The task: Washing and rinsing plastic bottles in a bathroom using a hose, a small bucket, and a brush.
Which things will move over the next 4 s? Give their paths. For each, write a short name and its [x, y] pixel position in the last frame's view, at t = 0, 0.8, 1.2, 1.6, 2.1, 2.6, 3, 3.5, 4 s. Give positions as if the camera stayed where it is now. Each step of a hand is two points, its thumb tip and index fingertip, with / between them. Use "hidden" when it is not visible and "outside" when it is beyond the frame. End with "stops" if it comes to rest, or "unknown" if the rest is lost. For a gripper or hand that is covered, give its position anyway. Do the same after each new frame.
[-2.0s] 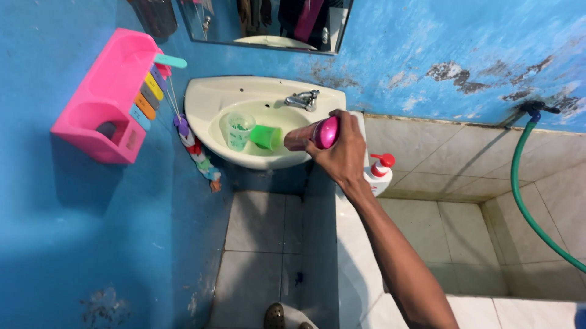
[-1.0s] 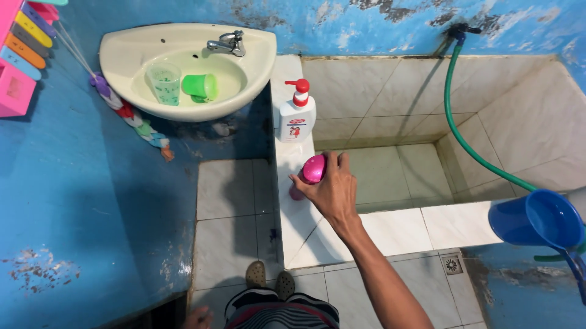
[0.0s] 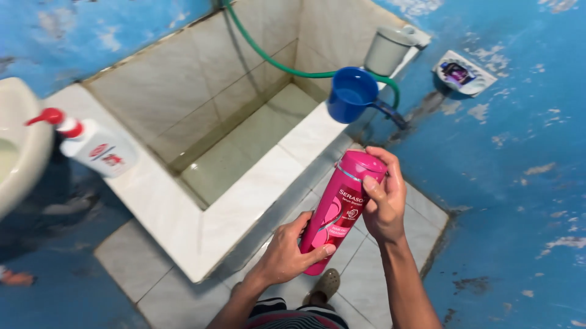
pink shampoo bottle: [340, 210] [403, 156] [461, 104] [460, 90] [446, 112] [398, 142] [385, 142] stops
left hand: [335, 248]/[317, 232] [399, 186]/[383, 165] [451, 137]/[435, 117] [460, 117]/[443, 102] [462, 120]/[442, 119] [410, 143]/[397, 144] [393, 145]/[383, 147] [387, 147]/[376, 152] [391, 142]/[380, 144]
right hand: [368, 181]/[370, 152] [437, 126]/[437, 124] [486, 81]/[469, 75] [476, 59]/[458, 67] [441, 88]/[428, 93] [388, 121]/[380, 125] [372, 127]/[369, 129] [369, 141]/[371, 140] [377, 132]/[371, 122]

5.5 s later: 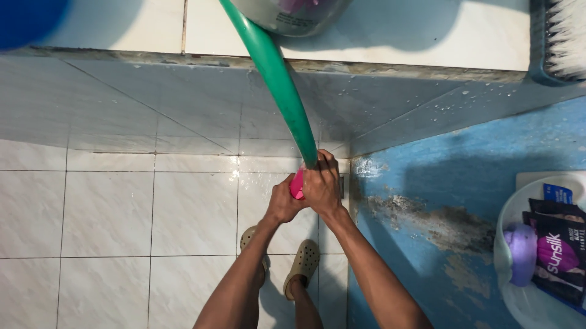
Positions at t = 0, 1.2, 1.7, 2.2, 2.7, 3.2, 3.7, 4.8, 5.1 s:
pink shampoo bottle: [300, 185] [306, 167] [322, 173] [299, 174] [298, 178] [296, 196] [300, 194] [300, 191] [308, 185]
left hand: [314, 203]/[305, 186] [288, 150]/[278, 144] [286, 142]/[283, 148] [270, 161]/[275, 168] [271, 187]/[279, 190] [299, 198]/[301, 200] [319, 192]/[306, 187] [313, 200]/[300, 184] [316, 200]/[301, 177]
right hand: [305, 164]/[305, 157] [338, 192]/[327, 170] [299, 178]/[300, 164] [313, 189]/[318, 160] [325, 138]/[326, 139] [300, 155]/[296, 147] [318, 143]/[296, 151] [308, 158]/[312, 152] [302, 157]/[317, 148]

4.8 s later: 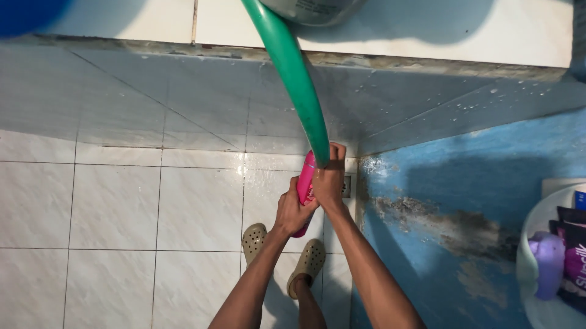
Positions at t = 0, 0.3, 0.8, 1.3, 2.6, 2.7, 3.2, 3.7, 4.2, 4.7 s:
pink shampoo bottle: [306, 190] [315, 184] [304, 194] [308, 195] [318, 190] stops
left hand: [319, 200]/[306, 183] [323, 200]/[308, 176] [295, 175]/[307, 193] [298, 179]/[311, 188] [312, 161]/[326, 181] [311, 158]/[328, 179] [312, 157]/[329, 181] [310, 159]/[334, 179] [312, 163]/[329, 185] [313, 158]/[328, 185]
right hand: [315, 157]/[319, 150] [309, 156]/[325, 147] [308, 152]/[307, 145] [302, 154]/[308, 152] [329, 146]/[321, 139] [332, 145]/[321, 140] [330, 145]/[320, 138] [343, 141]/[321, 137] [335, 147]/[321, 146] [342, 150]/[324, 136]

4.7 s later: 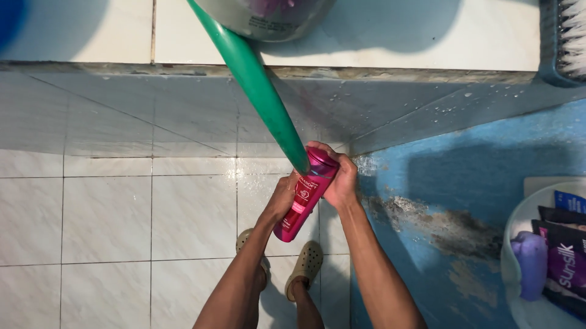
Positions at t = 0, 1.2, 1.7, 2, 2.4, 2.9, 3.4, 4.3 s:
pink shampoo bottle: [306, 195] [307, 195] [306, 197] [312, 191] [321, 183] [379, 219] outside hidden
left hand: [300, 164]/[317, 189] [302, 165]/[318, 191] [298, 168]/[314, 190] [307, 170]/[318, 188] [302, 174]/[310, 169] [299, 230]/[300, 240] unknown
right hand: [329, 154]/[311, 141] [319, 146]/[308, 149] [319, 150]/[305, 142] [333, 171]/[322, 155] [309, 180]/[317, 162] [352, 221]/[357, 197] outside/[426, 265] unknown

